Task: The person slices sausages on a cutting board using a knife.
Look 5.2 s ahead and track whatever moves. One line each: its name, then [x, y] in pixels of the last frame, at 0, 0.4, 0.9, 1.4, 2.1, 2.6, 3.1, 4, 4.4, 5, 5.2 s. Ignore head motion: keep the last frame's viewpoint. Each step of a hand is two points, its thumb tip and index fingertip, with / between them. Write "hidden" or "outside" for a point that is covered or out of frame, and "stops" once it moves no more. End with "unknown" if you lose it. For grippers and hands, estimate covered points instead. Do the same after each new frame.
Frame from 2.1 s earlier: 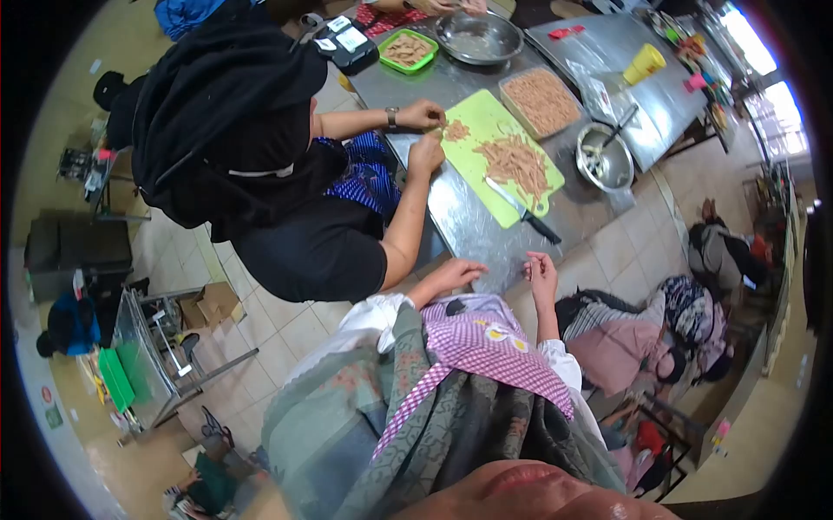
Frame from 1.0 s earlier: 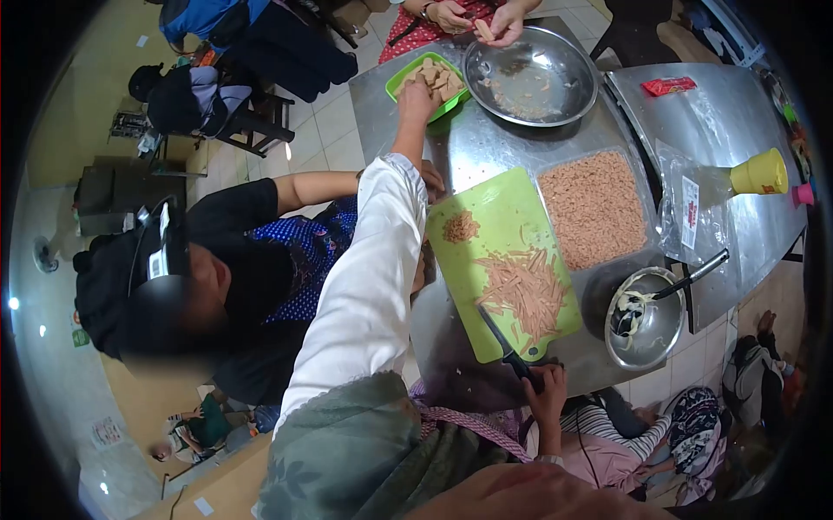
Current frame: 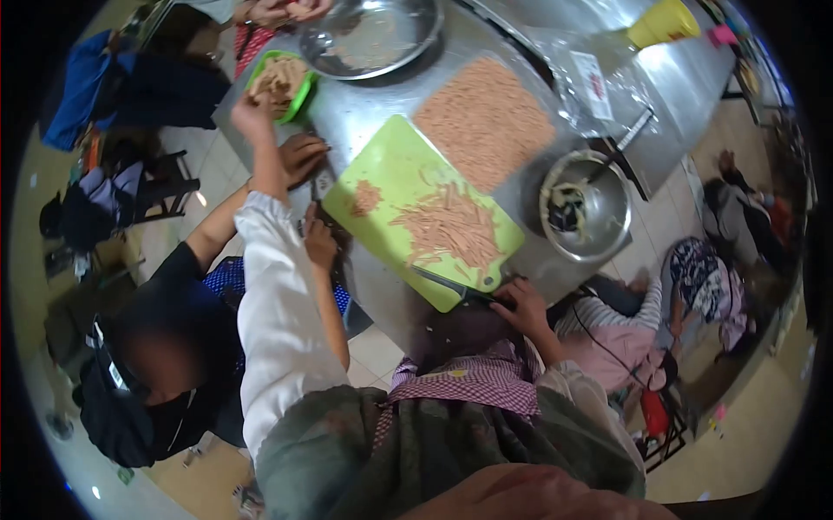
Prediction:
black-handled kitchen knife: [462, 289] [462, 290] [465, 287] [474, 274] [484, 277] [484, 282] [485, 273] [483, 285] [488, 274] [477, 286] [480, 284]
handful of sausage pieces: [264, 100] [265, 129] [414, 288] [429, 306] [424, 298] [425, 303] [430, 299] [430, 299] [430, 299] [424, 316] [427, 326]
short pink sausage piece: hidden hidden hidden hidden hidden hidden [400, 270] [332, 128] [312, 141] hidden hidden
left hand: [262, 90]/[255, 87] [275, 116]/[272, 116] [419, 293]/[406, 283] [438, 313]/[432, 303] [423, 312]/[417, 300] [421, 313]/[413, 301] [392, 264]/[399, 254] [325, 120]/[326, 115] [403, 324]/[402, 314] [432, 311]/[415, 300] [423, 297]/[407, 286]
right hand: [497, 305]/[503, 295] [497, 308]/[503, 298] [494, 314]/[497, 300] [497, 312]/[500, 293] [501, 313]/[508, 295] [511, 313]/[513, 297] [516, 302]/[518, 287] [513, 312]/[514, 296] [519, 304]/[521, 290] [502, 316]/[507, 300] [507, 315]/[512, 301]

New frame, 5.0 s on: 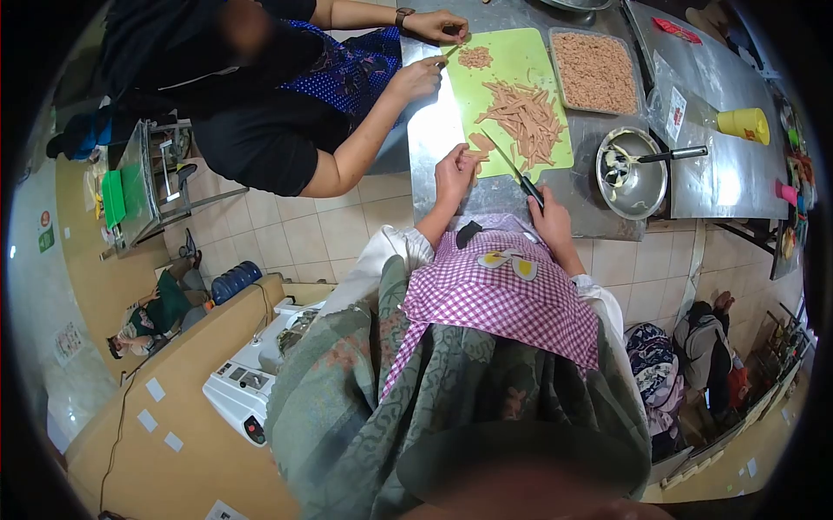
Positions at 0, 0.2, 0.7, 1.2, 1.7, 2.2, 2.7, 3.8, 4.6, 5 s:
black-handled kitchen knife: [518, 173] [522, 172] [529, 179] [530, 181] [530, 179] [517, 180] [521, 181] [504, 185] [504, 184] [513, 195]
left hand: [475, 161]/[466, 145] [477, 144]/[471, 127] [487, 140]/[484, 137] [494, 142]/[482, 133] [484, 138]/[475, 122] [454, 134]/[451, 128] [468, 181]/[465, 171] [480, 160]/[476, 155] [480, 162]/[478, 162] [480, 162]/[479, 161]
right hand: [532, 198]/[540, 192] [535, 200]/[543, 196] [543, 205]/[550, 201] [544, 206]/[551, 201] [544, 205]/[551, 200] [533, 206]/[540, 200] [532, 210]/[539, 203] [519, 211]/[525, 201] [519, 209]/[527, 206] [530, 225]/[539, 223]

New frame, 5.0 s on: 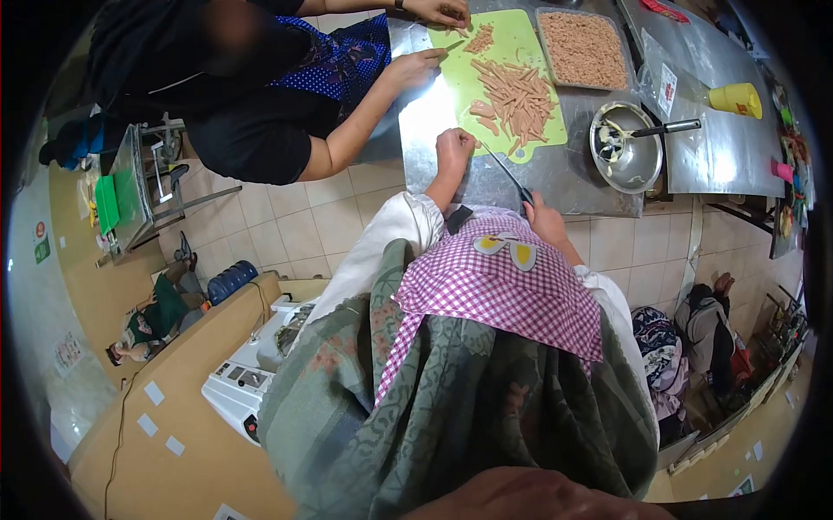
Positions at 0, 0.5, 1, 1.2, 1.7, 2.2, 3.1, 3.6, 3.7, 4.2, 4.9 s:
short pink sausage piece: [463, 163] [463, 163] [463, 163] [463, 163] [463, 163] [463, 163] [463, 163] [463, 163] [454, 162] [457, 158] [483, 141]
left hand: [472, 140]/[472, 140] [470, 139]/[469, 139] [469, 141]/[467, 140] [469, 142]/[467, 141] [469, 141]/[467, 139] [470, 140]/[467, 139] [470, 140]/[467, 139] [456, 152]/[451, 142] [461, 165]/[451, 151] [464, 161]/[459, 148] [478, 140]/[473, 132]
right hand: [526, 202]/[535, 200] [517, 193]/[526, 190] [522, 200]/[531, 197] [520, 196]/[529, 194] [519, 185]/[529, 183] [521, 185]/[531, 180] [521, 195]/[528, 192] [513, 190]/[522, 189] [516, 189]/[524, 186] [523, 195]/[532, 193] [521, 189]/[530, 189]

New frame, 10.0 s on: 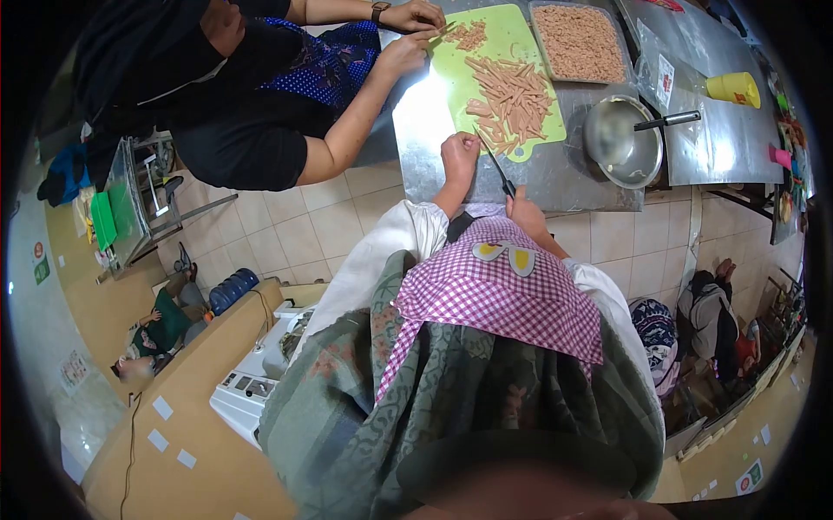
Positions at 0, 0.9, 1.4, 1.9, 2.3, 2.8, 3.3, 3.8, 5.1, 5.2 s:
black-handled kitchen knife: [497, 165] [512, 178] [510, 183] [509, 163] [504, 165] [501, 165] [498, 162] [502, 159] [503, 170] [502, 170]
short pink sausage piece: hidden hidden [485, 116] [476, 131] [475, 139] stops
left hand: [477, 140]/[474, 141] [483, 145]/[478, 143] [489, 125]/[490, 118] [476, 129]/[472, 133] [475, 139]/[468, 130] [478, 138]/[476, 137] [478, 138]/[475, 138] [475, 139]/[474, 139] [482, 147]/[474, 148] [478, 148]/[471, 148]
right hand: [508, 198]/[518, 195] [526, 210]/[536, 206] [525, 208]/[534, 203] [525, 194]/[534, 191] [517, 192]/[526, 189] [514, 193]/[523, 190] [509, 192]/[519, 190] [513, 188]/[523, 187] [515, 196]/[526, 194] [516, 198]/[527, 194]

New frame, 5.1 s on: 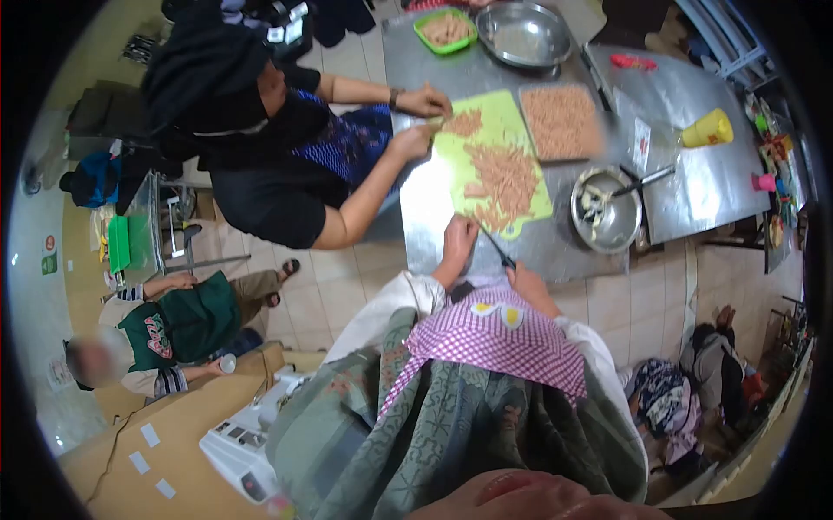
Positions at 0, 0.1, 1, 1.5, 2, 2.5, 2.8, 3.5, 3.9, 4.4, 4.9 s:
black-handled kitchen knife: [496, 247] [494, 247] [499, 244] [507, 231] [492, 237] [498, 238] [503, 231] [524, 222] [509, 221] [513, 221] [519, 220]
short pink sausage piece: hidden hidden [473, 190] [462, 192] [447, 205] [467, 217] [476, 206] [488, 196] hidden hidden hidden
left hand: [476, 226]/[469, 227] [472, 227]/[467, 227] [473, 196]/[476, 188] [465, 199]/[459, 192] [448, 204]/[442, 198] [465, 216]/[459, 212] [479, 208]/[474, 197] [496, 193]/[491, 183] [480, 197]/[479, 186] [486, 193]/[489, 183] [477, 201]/[479, 189]
right hand: [507, 270]/[518, 268] [507, 271]/[518, 268] [518, 262]/[525, 256] [524, 252]/[532, 251] [508, 258]/[517, 254] [510, 260]/[519, 257] [514, 255]/[523, 253] [529, 254]/[535, 252] [518, 249]/[525, 249] [520, 250]/[527, 249] [525, 248]/[532, 247]

